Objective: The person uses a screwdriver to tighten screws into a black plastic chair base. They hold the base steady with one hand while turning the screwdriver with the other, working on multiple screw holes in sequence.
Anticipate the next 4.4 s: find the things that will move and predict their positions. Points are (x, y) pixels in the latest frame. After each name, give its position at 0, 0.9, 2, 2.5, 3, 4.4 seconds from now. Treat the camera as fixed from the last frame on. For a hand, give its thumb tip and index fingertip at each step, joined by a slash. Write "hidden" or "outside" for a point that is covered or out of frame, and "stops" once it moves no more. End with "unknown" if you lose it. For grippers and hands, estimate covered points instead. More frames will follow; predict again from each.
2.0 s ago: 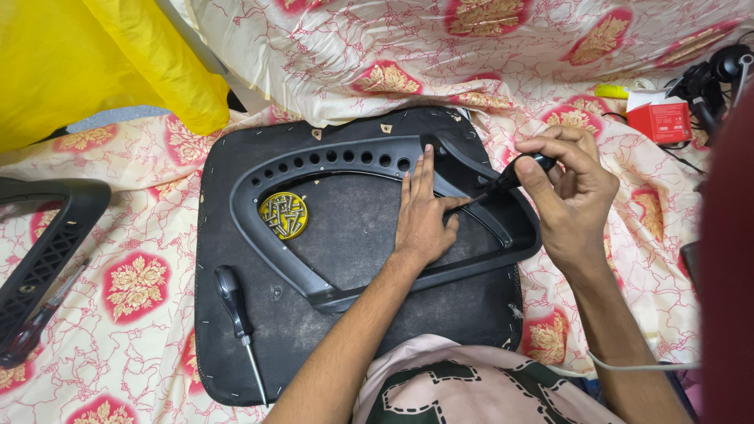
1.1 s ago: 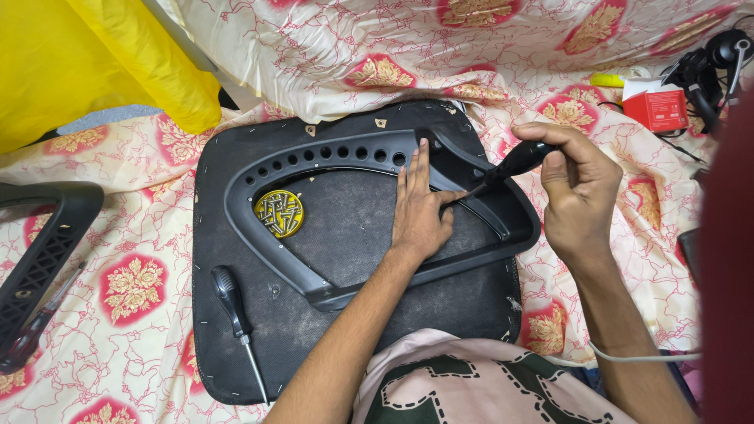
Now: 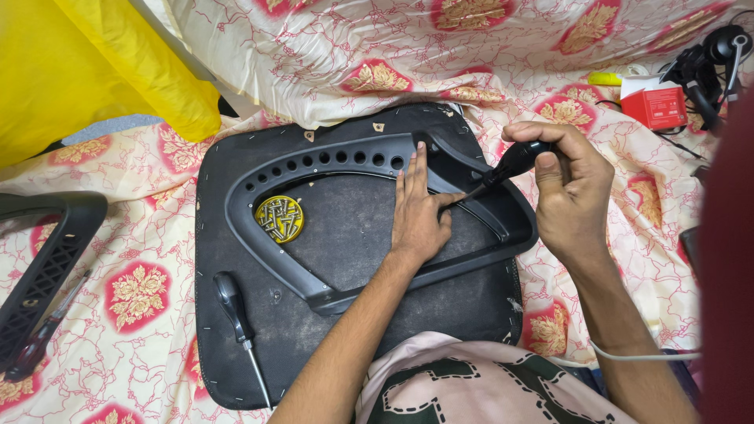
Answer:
right hand: (532, 143)/(520, 130) (501, 157)/(509, 133) (501, 161)/(504, 140) (508, 162)/(506, 140) (523, 149)/(506, 131) (508, 157)/(513, 131)

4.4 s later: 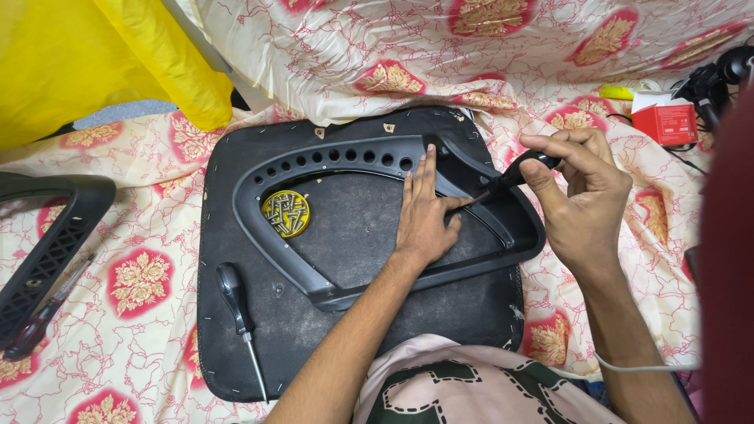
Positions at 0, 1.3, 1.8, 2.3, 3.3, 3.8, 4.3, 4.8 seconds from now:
right hand: (522, 163)/(529, 137) (543, 159)/(536, 138) (544, 157)/(539, 133) (528, 159)/(531, 140) (530, 160)/(542, 127) (548, 156)/(549, 134) (544, 151)/(539, 130) (546, 154)/(542, 131)

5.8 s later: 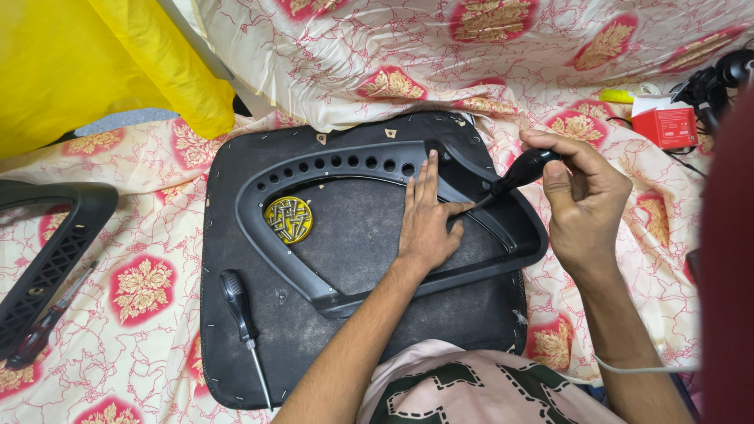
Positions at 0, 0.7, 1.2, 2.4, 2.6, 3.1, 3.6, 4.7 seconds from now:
left hand: (455, 226)/(469, 207) (456, 225)/(470, 206) (456, 227)/(469, 207) (456, 225)/(470, 207) (456, 226)/(469, 205) (456, 226)/(469, 205) (456, 226)/(470, 206) (469, 220)/(468, 209)
right hand: (547, 157)/(537, 139) (540, 168)/(542, 140) (538, 158)/(525, 142) (544, 165)/(533, 142) (529, 163)/(531, 145) (550, 157)/(537, 139) (552, 153)/(536, 139) (531, 162)/(521, 143)

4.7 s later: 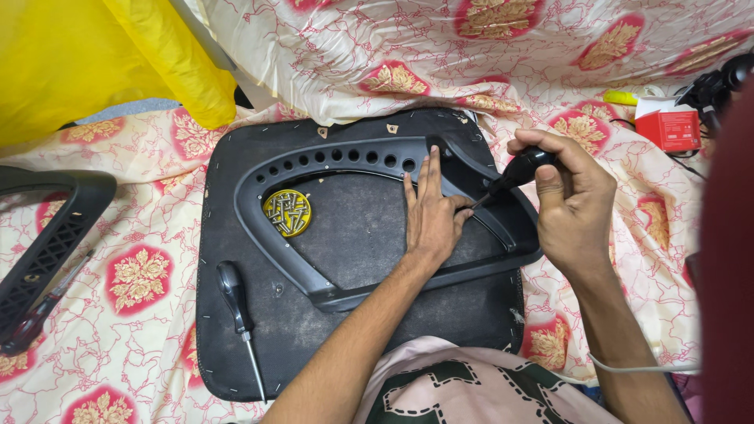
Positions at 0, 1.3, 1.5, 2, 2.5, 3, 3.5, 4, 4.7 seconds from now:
right hand: (535, 159)/(525, 139) (547, 159)/(528, 149) (531, 170)/(518, 158) (513, 178)/(510, 155) (508, 178)/(496, 161) (520, 167)/(507, 145) (511, 174)/(508, 157) (527, 157)/(509, 144) (519, 172)/(513, 158)

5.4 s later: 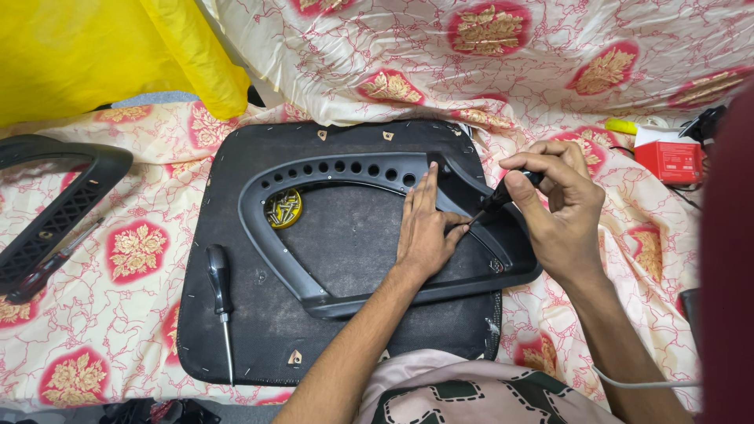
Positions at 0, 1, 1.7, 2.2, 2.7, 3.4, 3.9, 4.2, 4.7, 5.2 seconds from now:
left hand: (467, 234)/(467, 221) (466, 235)/(467, 221) (463, 236)/(468, 220) (462, 236)/(466, 221) (462, 236)/(466, 221) (455, 235)/(465, 221) (451, 235)/(465, 222) (451, 234)/(464, 222) (468, 237)/(469, 224) (469, 239)/(468, 224)
right hand: (509, 177)/(507, 160) (534, 168)/(518, 155) (510, 178)/(511, 158) (529, 169)/(514, 154) (524, 175)/(516, 157) (532, 167)/(522, 154) (521, 171)/(519, 152) (530, 175)/(518, 160) (529, 167)/(513, 156) (520, 172)/(513, 149)

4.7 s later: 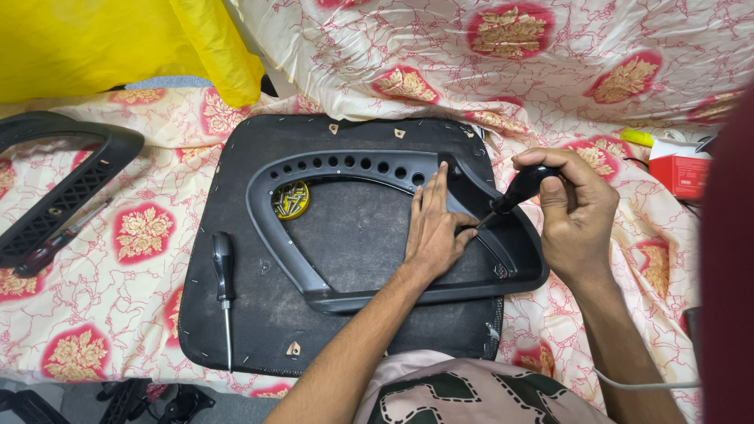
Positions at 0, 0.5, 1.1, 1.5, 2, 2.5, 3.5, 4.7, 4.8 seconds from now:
left hand: (476, 238)/(476, 225) (476, 240)/(476, 224) (476, 237)/(474, 222) (477, 235)/(477, 219) (474, 232)/(474, 220) (471, 232)/(474, 221) (467, 232)/(474, 221) (460, 233)/(473, 221) (460, 232)/(473, 221)
right hand: (540, 167)/(525, 156) (531, 173)/(524, 150) (515, 180)/(516, 156) (524, 183)/(528, 154) (541, 175)/(533, 153) (530, 176)/(528, 154) (544, 172)/(537, 161) (556, 171)/(539, 154) (558, 170)/(540, 150)

